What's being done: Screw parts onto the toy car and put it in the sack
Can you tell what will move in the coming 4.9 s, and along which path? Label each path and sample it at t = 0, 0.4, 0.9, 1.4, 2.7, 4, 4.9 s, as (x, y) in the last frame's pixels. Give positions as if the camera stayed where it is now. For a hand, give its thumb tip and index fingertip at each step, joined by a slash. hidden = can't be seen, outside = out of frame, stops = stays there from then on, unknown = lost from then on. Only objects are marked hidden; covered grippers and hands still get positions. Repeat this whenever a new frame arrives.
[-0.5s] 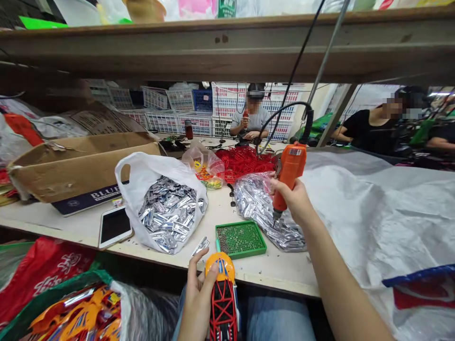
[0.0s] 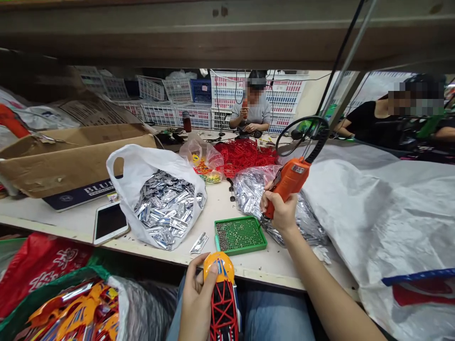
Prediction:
orange and red toy car: (222, 299) (221, 301) (226, 307) stops
orange electric screwdriver: (287, 188) (284, 190) (295, 189) (256, 213) (275, 201) (309, 196) (271, 222)
right hand: (265, 193)/(267, 190) (264, 197)/(265, 193) (264, 202)/(263, 196) (226, 226)/(228, 221) (248, 215)/(248, 207) (277, 205)/(280, 201) (238, 238)/(242, 235)

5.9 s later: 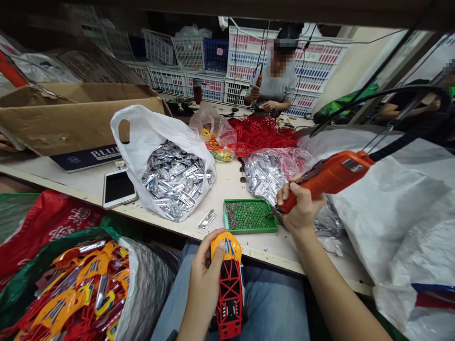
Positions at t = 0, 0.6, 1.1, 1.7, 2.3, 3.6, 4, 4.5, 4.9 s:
orange and red toy car: (228, 284) (229, 283) (230, 283) (231, 282) (231, 284) (210, 203) stops
orange electric screwdriver: (327, 179) (351, 217) (330, 226) (330, 216) (312, 219) (324, 165) (316, 167) (317, 164) (311, 160)
left hand: (226, 240)/(223, 232) (213, 236)/(223, 232) (219, 235)/(227, 232) (221, 235)/(228, 232) (217, 231)/(225, 228) (216, 160)/(221, 161) (208, 149)/(210, 145) (235, 117)/(235, 116) (221, 155)/(213, 153)
right hand: (291, 184)/(292, 182) (291, 223)/(289, 220) (258, 232)/(258, 228) (256, 227)/(258, 224) (241, 227)/(248, 229) (305, 188)/(315, 177) (292, 199)/(310, 180) (296, 196)/(303, 181) (290, 198)/(305, 178)

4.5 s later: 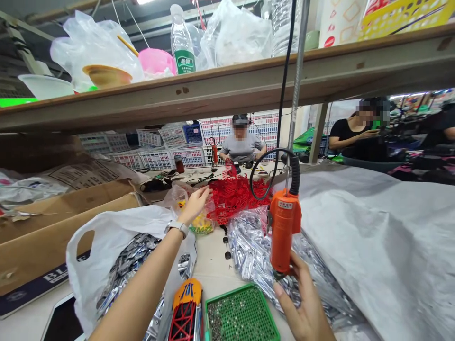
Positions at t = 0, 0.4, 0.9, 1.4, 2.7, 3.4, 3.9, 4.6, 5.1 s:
orange and red toy car: (185, 314) (185, 314) (185, 314) (185, 314) (182, 339) (186, 334) (187, 336) (187, 327) (188, 327)
orange electric screwdriver: (283, 233) (278, 228) (283, 227) (287, 209) (287, 209) (287, 209) (289, 198) (280, 242) (278, 243)
yellow car roof piece: hidden hidden (195, 210) outside (181, 325) (188, 323) (187, 325) (187, 316) (187, 315)
left hand: (206, 190)/(208, 186) (204, 226)/(196, 225) (199, 206)/(193, 210) outside outside/(176, 321) outside/(187, 324) outside/(194, 326) outside/(191, 319) outside/(192, 318)
right hand: (280, 278)/(283, 251) (278, 279)/(283, 247) (283, 273)/(287, 247) outside (183, 338)/(180, 319) (201, 319)/(188, 306) (288, 193)/(267, 200) (251, 257)/(257, 250) (250, 259)/(256, 252)

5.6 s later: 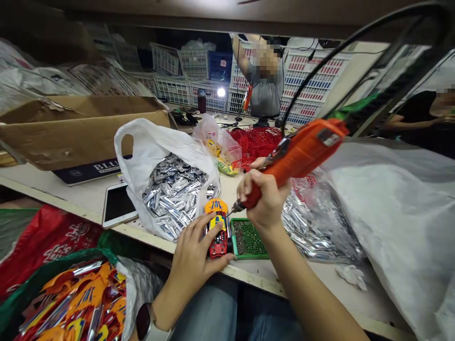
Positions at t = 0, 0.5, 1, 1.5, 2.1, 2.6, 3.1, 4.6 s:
orange electric screwdriver: (293, 161) (256, 161) (275, 159) (281, 161) (273, 160) (257, 157) (241, 159) (338, 200)
left hand: (230, 252)/(222, 225) (232, 252)/(222, 225) (215, 229)/(217, 220) (212, 227)/(216, 228) (214, 225)/(219, 224) (221, 237)/(222, 229) stops
right hand: (252, 171)/(254, 167) (228, 171)/(229, 170) (250, 170)/(249, 166) (247, 174)/(247, 169) (241, 175)/(241, 170) (227, 171)/(226, 171) (211, 180)/(215, 183) (299, 204)/(301, 201)

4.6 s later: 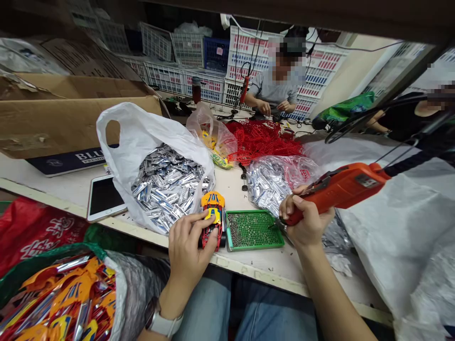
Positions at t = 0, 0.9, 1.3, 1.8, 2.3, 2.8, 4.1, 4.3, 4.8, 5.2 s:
orange electric screwdriver: (336, 191) (352, 206) (353, 202) (348, 185) (287, 157) (244, 154) (347, 187) (350, 178) (268, 148) (276, 149)
left hand: (212, 230)/(212, 221) (235, 247)/(241, 243) (230, 246)/(239, 241) (208, 230)/(215, 205) (211, 225)/(219, 219) (211, 225)/(218, 221) (217, 237)/(216, 222) (218, 237)/(220, 223) (222, 240)/(224, 224) (218, 241)/(210, 230)
right hand: (294, 196)/(296, 194) (300, 216)/(295, 206) (302, 214)/(294, 203) (285, 200)/(285, 193) (239, 178)/(241, 175) (205, 188)/(213, 192) (301, 195)/(304, 192) (304, 182)/(306, 178) (222, 176)/(225, 176) (233, 170)/(235, 166)

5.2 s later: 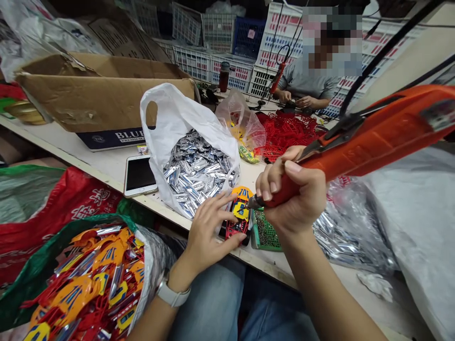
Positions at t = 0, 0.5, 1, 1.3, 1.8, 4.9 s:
orange and red toy car: (238, 215) (239, 216) (239, 215) (239, 216) (238, 216) outside
orange electric screwdriver: (359, 144) (363, 153) (364, 153) (356, 146) (323, 141) hidden
left hand: (243, 234)/(237, 223) (231, 220)/(233, 220) (231, 219)/(237, 218) (241, 224)/(241, 203) (241, 223)/(237, 208) (130, 318)/(134, 285)
right hand: (288, 164)/(287, 160) (293, 171)/(291, 167) (291, 174)/(288, 167) (277, 168)/(277, 166) (252, 165)/(252, 176) unknown

